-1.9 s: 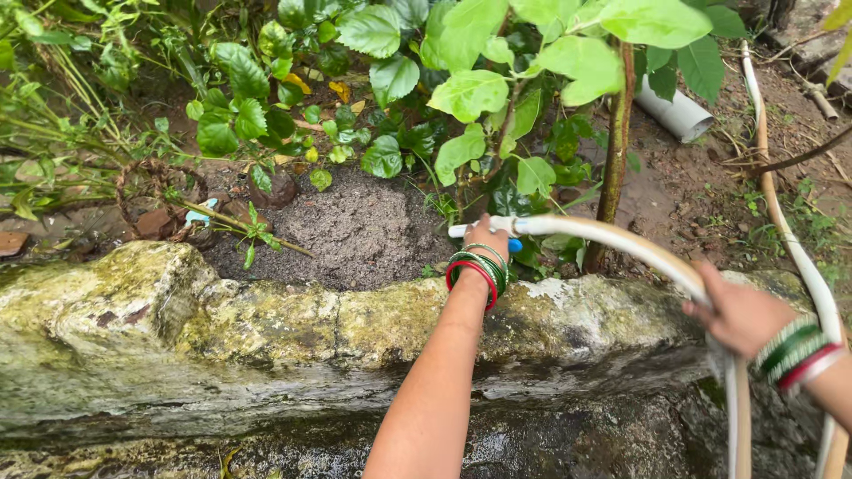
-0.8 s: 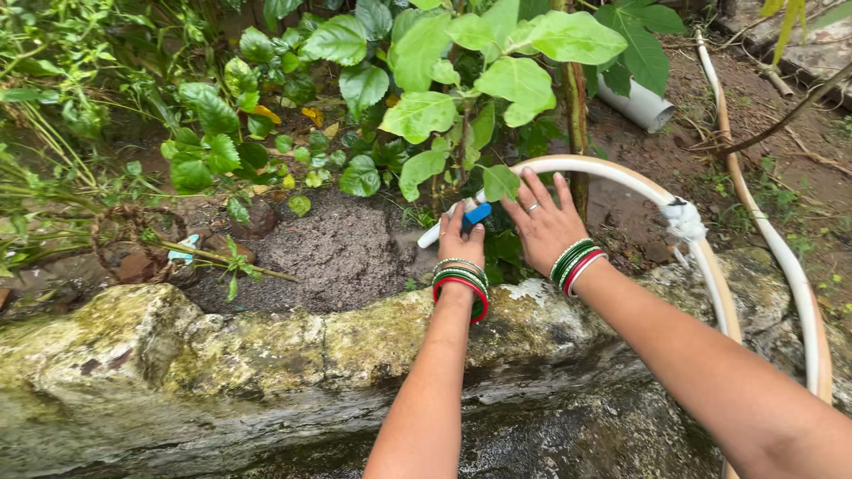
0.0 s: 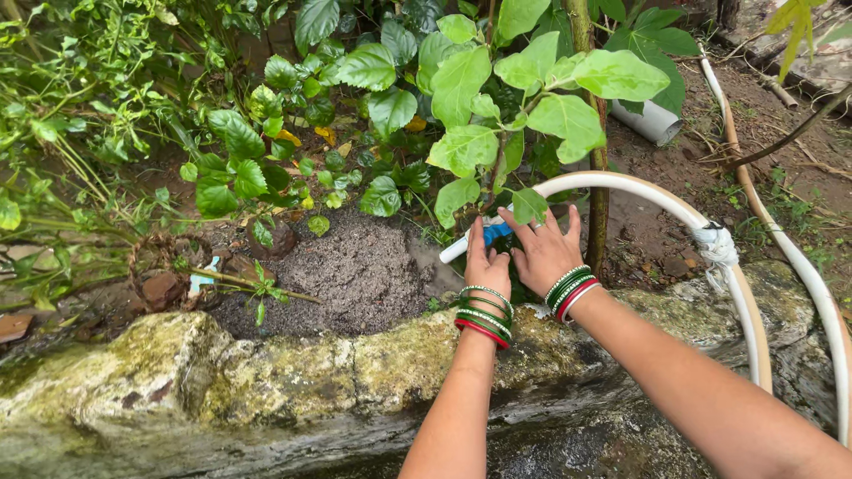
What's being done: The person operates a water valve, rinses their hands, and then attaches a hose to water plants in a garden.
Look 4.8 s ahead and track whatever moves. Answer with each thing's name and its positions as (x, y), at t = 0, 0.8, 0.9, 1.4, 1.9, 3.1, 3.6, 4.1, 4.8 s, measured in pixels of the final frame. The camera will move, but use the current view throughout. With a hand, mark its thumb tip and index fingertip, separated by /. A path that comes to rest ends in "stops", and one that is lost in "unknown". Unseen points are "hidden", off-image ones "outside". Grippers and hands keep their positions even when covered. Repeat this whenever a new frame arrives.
white garden hose with blue valve: (606, 178) (619, 176) (623, 177) (628, 183) (620, 197) (504, 257) (503, 263) (504, 270) (505, 272)
left hand: (506, 253)/(477, 217) (521, 252)/(498, 207) (522, 253)/(501, 208) (521, 251)/(499, 209) (496, 246)/(472, 216) (356, 262)/(340, 267) (349, 269)/(346, 274) (344, 271)/(340, 281) (354, 280)/(339, 284)
right hand: (516, 253)/(502, 208) (534, 232)/(528, 207) (537, 231)/(531, 205) (536, 240)/(536, 218) (522, 234)/(525, 217) (397, 281)/(395, 267) (394, 292)/(389, 276) (393, 298)/(384, 283) (391, 300)/(380, 288)

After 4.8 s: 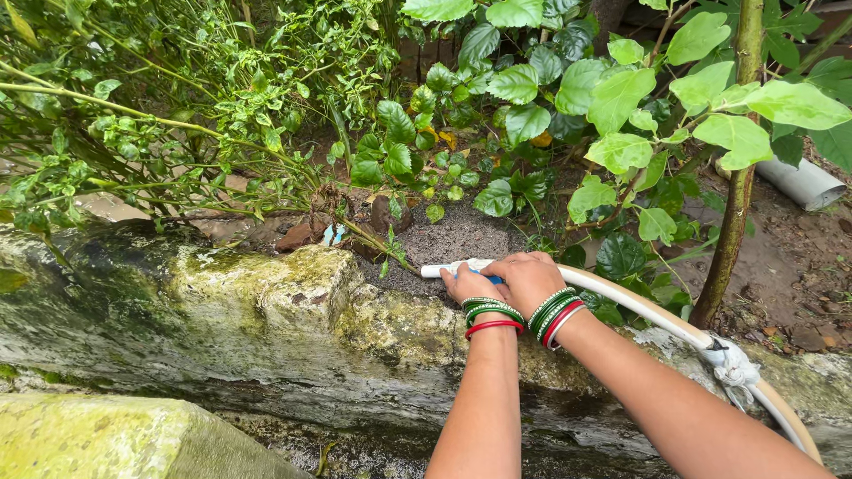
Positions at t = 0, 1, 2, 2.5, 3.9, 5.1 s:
right hand: (494, 287)/(485, 274) (501, 285)/(491, 270) (505, 278)/(498, 266) (511, 272)/(502, 260) stops

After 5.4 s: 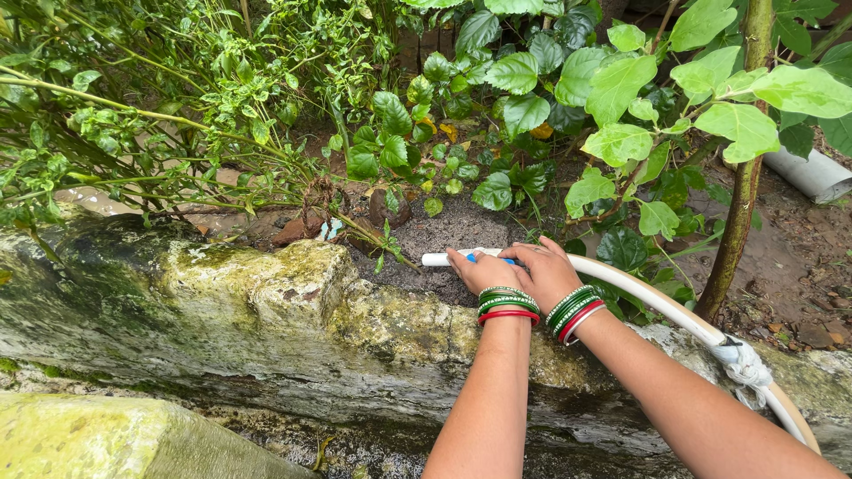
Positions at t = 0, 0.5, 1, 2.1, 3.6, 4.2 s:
left hand: (474, 254)/(449, 250) (474, 254)/(450, 248) (475, 253)/(450, 248) (475, 254)/(450, 249) (479, 246)/(463, 259) (478, 250)/(459, 266)

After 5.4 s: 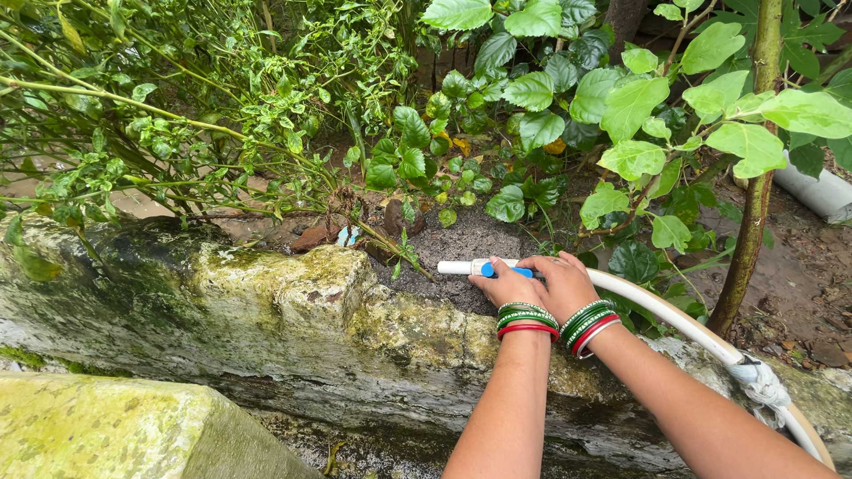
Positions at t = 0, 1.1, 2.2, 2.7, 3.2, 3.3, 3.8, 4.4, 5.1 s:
white garden hose with blue valve: (630, 291) (629, 291) (630, 292) (631, 293) (630, 291) (629, 290) (608, 284) (610, 290) (620, 293)
left hand: (491, 262)/(470, 277) (492, 262)/(472, 276) (493, 261)/(472, 275) (494, 262)/(473, 274) (494, 260)/(474, 272) (493, 255)/(473, 268) (472, 221)/(452, 233) (468, 240)/(443, 259) (489, 260)/(463, 262)
right hand: (528, 282)/(522, 267) (529, 283)/(523, 269) (529, 283)/(524, 269) (529, 283)/(523, 269) (528, 281)/(523, 265) (528, 278)/(523, 262) (507, 251)/(501, 232) (509, 267)/(500, 250) (516, 270)/(513, 257)

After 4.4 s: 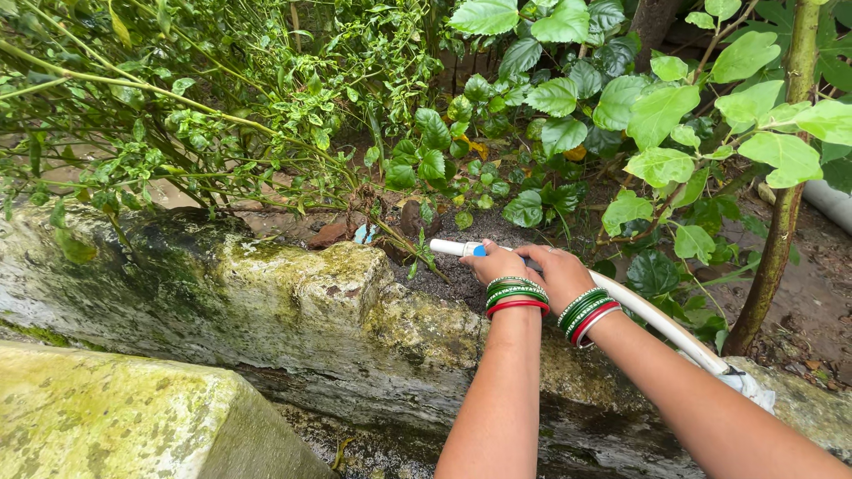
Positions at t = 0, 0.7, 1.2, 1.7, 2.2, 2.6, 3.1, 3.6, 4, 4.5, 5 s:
white garden hose with blue valve: (628, 299) (638, 303) (646, 304) (647, 307) stops
left hand: (484, 243)/(459, 261) (505, 264)/(478, 265) (511, 255)/(485, 269) (513, 254)/(485, 270) (515, 252)/(485, 271) (516, 251)/(486, 271) stops
right hand: (526, 271)/(517, 254) (532, 275)/(529, 262) (537, 277)/(535, 265) (539, 279)/(537, 266) (539, 277)/(538, 267) (541, 279)/(539, 268) stops

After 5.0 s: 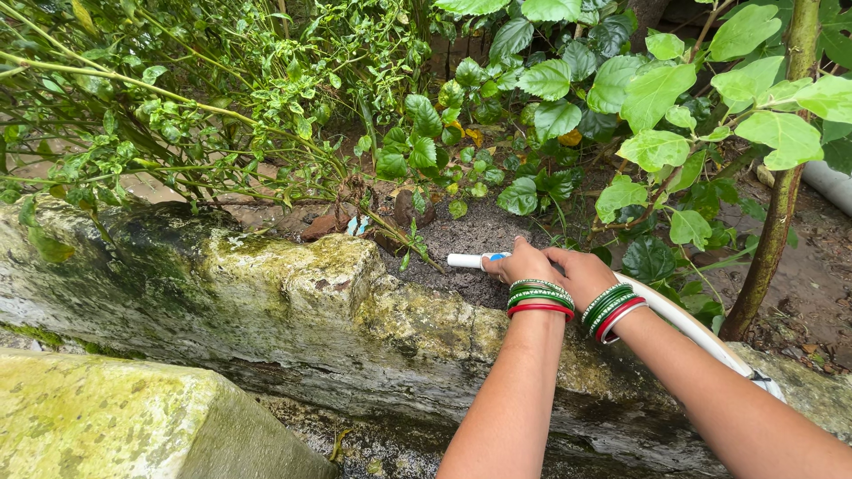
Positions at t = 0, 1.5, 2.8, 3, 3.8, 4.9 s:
white garden hose with blue valve: (648, 295) (658, 298) (828, 322) (847, 328) (801, 347) (795, 375)
left hand: (516, 240)/(483, 261) (527, 238)/(492, 257) (680, 271)/(621, 257) (690, 272)/(631, 258) (635, 260)/(615, 257) (596, 271)/(576, 259)
right hand: (539, 271)/(539, 257) (549, 276)/(546, 255) (695, 288)/(691, 267) (707, 293)/(703, 271) (685, 307)/(676, 278) (723, 325)/(713, 289)

